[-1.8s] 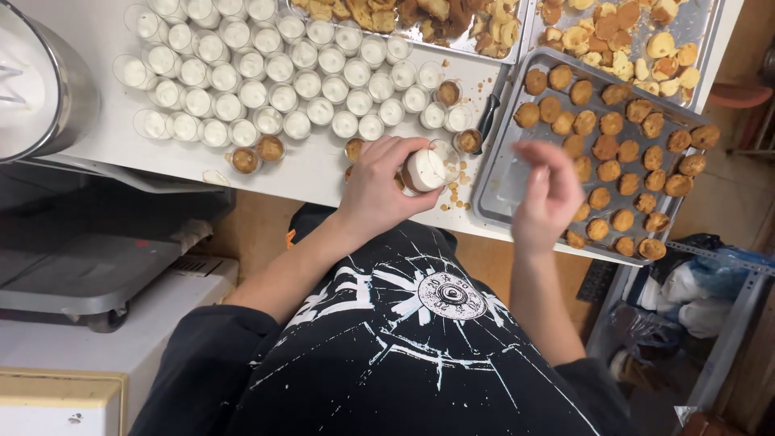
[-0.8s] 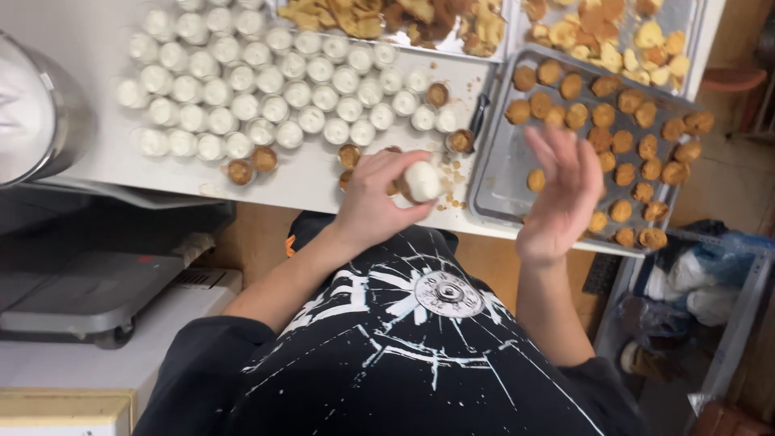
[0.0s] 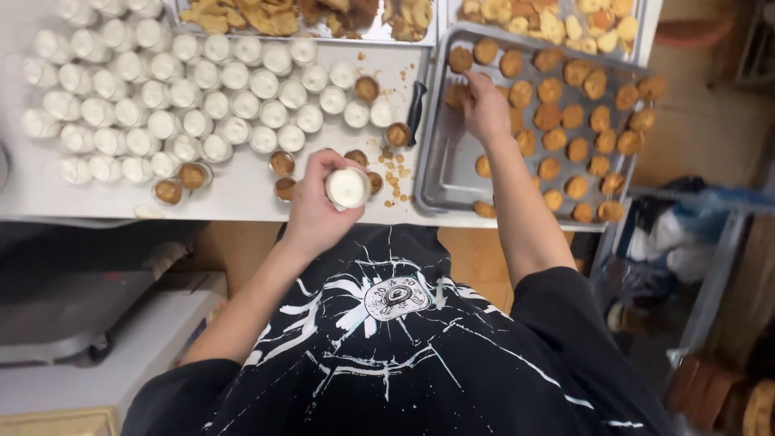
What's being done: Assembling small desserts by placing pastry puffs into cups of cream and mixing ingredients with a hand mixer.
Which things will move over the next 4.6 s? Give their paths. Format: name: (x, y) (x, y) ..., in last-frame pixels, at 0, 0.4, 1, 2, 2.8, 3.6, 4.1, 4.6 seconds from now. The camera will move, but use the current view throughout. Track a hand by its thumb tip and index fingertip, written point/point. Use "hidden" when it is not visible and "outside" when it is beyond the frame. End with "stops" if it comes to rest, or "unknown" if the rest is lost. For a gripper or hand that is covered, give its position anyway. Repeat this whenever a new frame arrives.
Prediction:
clear cup of cream: (348, 189) (353, 186) (363, 188) (359, 195) (357, 211) (369, 219) stops
round golden pastry puff: (457, 96) (447, 99) (412, 160) (372, 185) (374, 199) (378, 212) (384, 209) (384, 208)
left hand: (361, 194)/(341, 164) (377, 195)/(356, 164) (390, 187)/(389, 150) (389, 191)/(381, 154) (392, 201)/(386, 166) (397, 209)/(397, 179) stops
right hand: (466, 96)/(468, 75) (450, 105)/(453, 92) (432, 152)/(436, 136) (390, 182)/(391, 171) (399, 183)/(403, 159) (391, 192)/(397, 165) (407, 205)/(402, 155) (419, 197)/(417, 152)

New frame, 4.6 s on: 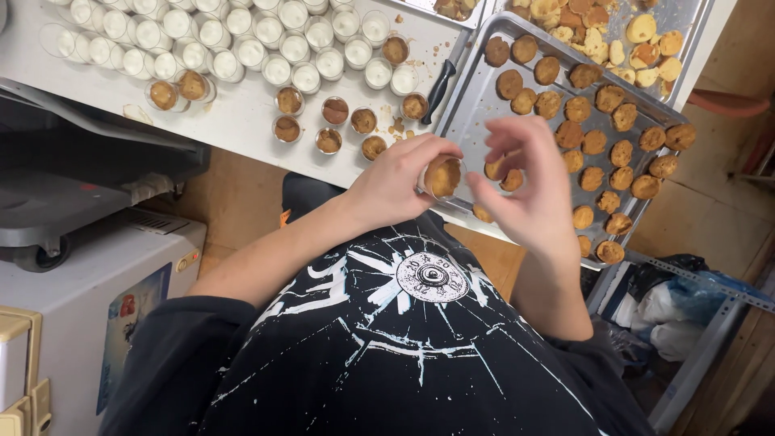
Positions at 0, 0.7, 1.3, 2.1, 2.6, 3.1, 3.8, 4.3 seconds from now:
clear cup of cream: (440, 177) (436, 173) (414, 174) (246, 108) (285, 114) stops
round golden pastry puff: (442, 177) (439, 173) (417, 174) (247, 106) (285, 113) stops
clear cup of cream: (228, 67) (228, 67) (228, 67) (228, 67) (228, 67) (238, 70) (245, 92) (303, 112)
left hand: (438, 193)/(456, 158) (442, 194)/(454, 152) (424, 192)/(438, 151) (281, 125)/(252, 94) (263, 118)/(240, 92) (278, 83)/(238, 66) (310, 118)/(283, 87) (365, 148)/(328, 107)
right hand: (470, 178)/(486, 130) (495, 177)/(492, 161) (474, 149)/(477, 153) (426, 156)/(429, 154) (418, 162)/(422, 157) (416, 168)/(419, 162) (336, 158)/(345, 118) (332, 153)/(395, 76)

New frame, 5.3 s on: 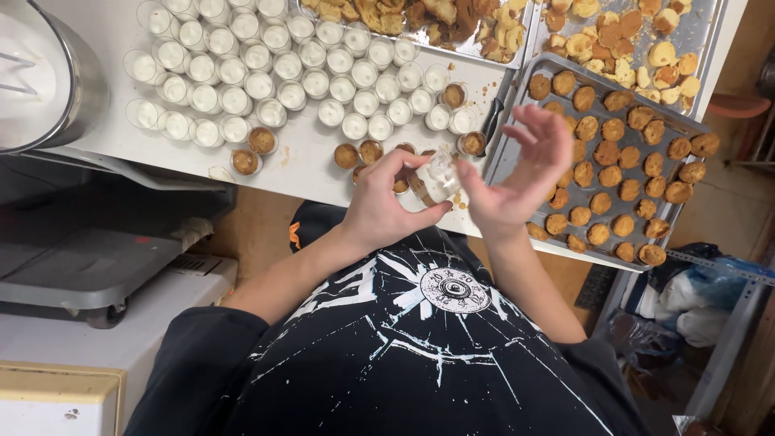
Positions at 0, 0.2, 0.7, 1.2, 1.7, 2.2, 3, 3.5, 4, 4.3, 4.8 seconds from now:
clear cup of cream: (436, 179) (438, 178) (442, 184) (438, 181) (435, 180) (446, 192) (485, 147) (458, 140) (431, 144) (410, 124) (357, 169)
purple cloth: hidden hidden hidden hidden hidden hidden hidden outside outside (458, 155) (396, 212)
left hand: (445, 207)/(425, 164) (447, 206)/(428, 162) (446, 209)/(427, 166) (437, 204)/(421, 165) (434, 204)/(420, 164) (447, 214)/(434, 177) (484, 173)/(462, 134) (477, 177)/(438, 147) (447, 179)/(407, 151) (438, 156)/(399, 116) (392, 188)/(357, 153)
right hand: (459, 161)/(551, 118) (453, 175)/(536, 136) (440, 174)/(522, 144) (462, 152)/(538, 112) (518, 163)/(583, 138) (520, 207)/(527, 204) (607, 32)/(612, 25) outside outside (478, 125)/(457, 130) (409, 195)/(417, 188)

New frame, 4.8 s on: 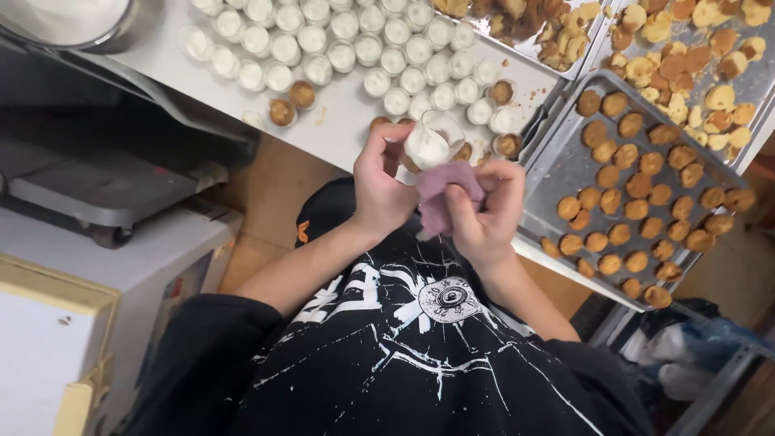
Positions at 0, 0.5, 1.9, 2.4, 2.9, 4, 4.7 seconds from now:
clear cup of cream: (427, 145) (385, 166) (438, 229) (322, 156) (289, 160) (429, 188) (530, 246)
purple cloth: (446, 196) (427, 187) (471, 188) (429, 204) (382, 127) hidden hidden
left hand: (443, 172)/(415, 131) (398, 198)/(384, 150) (438, 251)/(440, 192) (340, 178)/(319, 144) (311, 178)/(287, 148) (384, 192)/(391, 171) (527, 282)/(542, 236)
right hand: (464, 181)/(470, 176) (429, 177)/(452, 183) (464, 189)/(484, 176) (432, 168)/(428, 175) (394, 99)/(390, 94) (426, 201)/(439, 173) (516, 265)/(538, 231)

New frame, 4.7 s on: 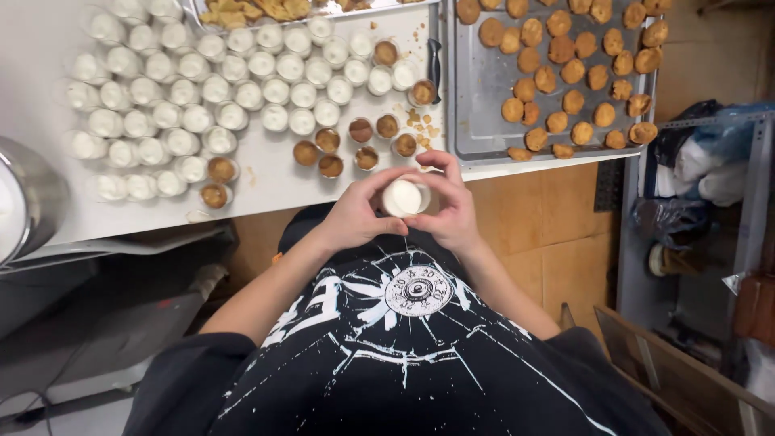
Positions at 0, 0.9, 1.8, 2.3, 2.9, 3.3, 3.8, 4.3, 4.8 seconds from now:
clear cup of cream: (403, 197) (418, 179) (431, 171) (428, 172) (433, 176) (434, 180) (437, 181) stops
round golden pastry puff: (512, 110) (512, 127) (442, 168) (437, 172) (437, 176) (439, 180) (442, 181) stops
left hand: (409, 235)/(413, 181) (444, 193)/(435, 157) (451, 183)/(437, 150) (447, 185)/(433, 150) (451, 185)/(440, 152) (452, 192)/(441, 161) (451, 192)/(438, 165) (449, 201)/(441, 168) (455, 203)/(440, 170)
right hand: (404, 222)/(408, 179) (513, 137)/(513, 127) (452, 168)/(455, 150) (446, 168)/(443, 153) (449, 165)/(447, 147) (446, 167)/(448, 154) (456, 179)/(448, 149) (476, 179)/(469, 167) (461, 197)/(443, 173)

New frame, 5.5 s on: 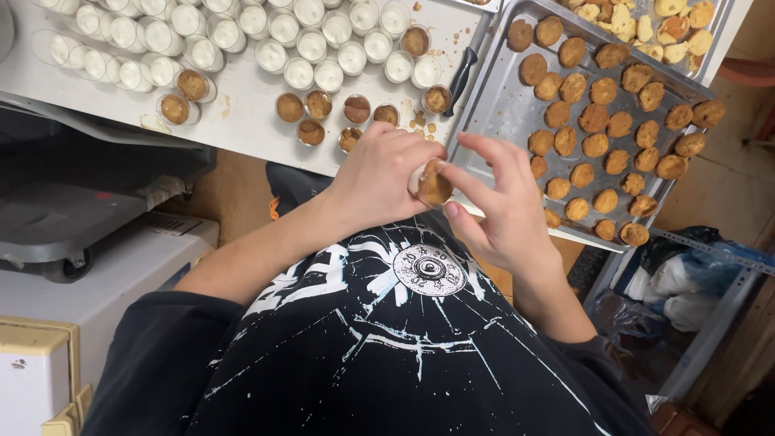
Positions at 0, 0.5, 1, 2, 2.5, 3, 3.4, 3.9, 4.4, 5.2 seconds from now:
clear cup of cream: (431, 183) (431, 180) (423, 182) (342, 173) (231, 111) (270, 122) (270, 122) (270, 122) hidden hidden
round golden pastry puff: (435, 184) (435, 180) (429, 182) (348, 173) (236, 110) (273, 122) (273, 122) (273, 122) hidden hidden
clear cup of cream: (271, 57) (271, 57) (271, 57) (271, 57) (271, 57) (271, 57) (271, 57) (277, 125) (309, 137) (309, 152)
round golden pastry puff: (533, 69) (533, 69) (533, 69) (533, 69) (533, 69) (533, 69) (533, 69) (555, 101) (460, 115) (303, 151)
left hand: (442, 200)/(441, 158) (441, 199)/(441, 158) (443, 212)/(441, 182) (401, 198)/(400, 146) (301, 133)/(274, 95) (293, 102)/(276, 68) (316, 110)/(289, 74) (306, 141)/(284, 112) (341, 160)/(332, 117) (353, 174)/(350, 128)
right hand: (450, 204)/(446, 167) (462, 203)/(458, 185) (475, 199)/(463, 184) (504, 174)/(480, 162) (434, 152)/(420, 153) (471, 161)/(461, 165) (522, 141)/(525, 140) (557, 110)/(572, 91) (490, 125)/(502, 103) (380, 152)/(396, 141)

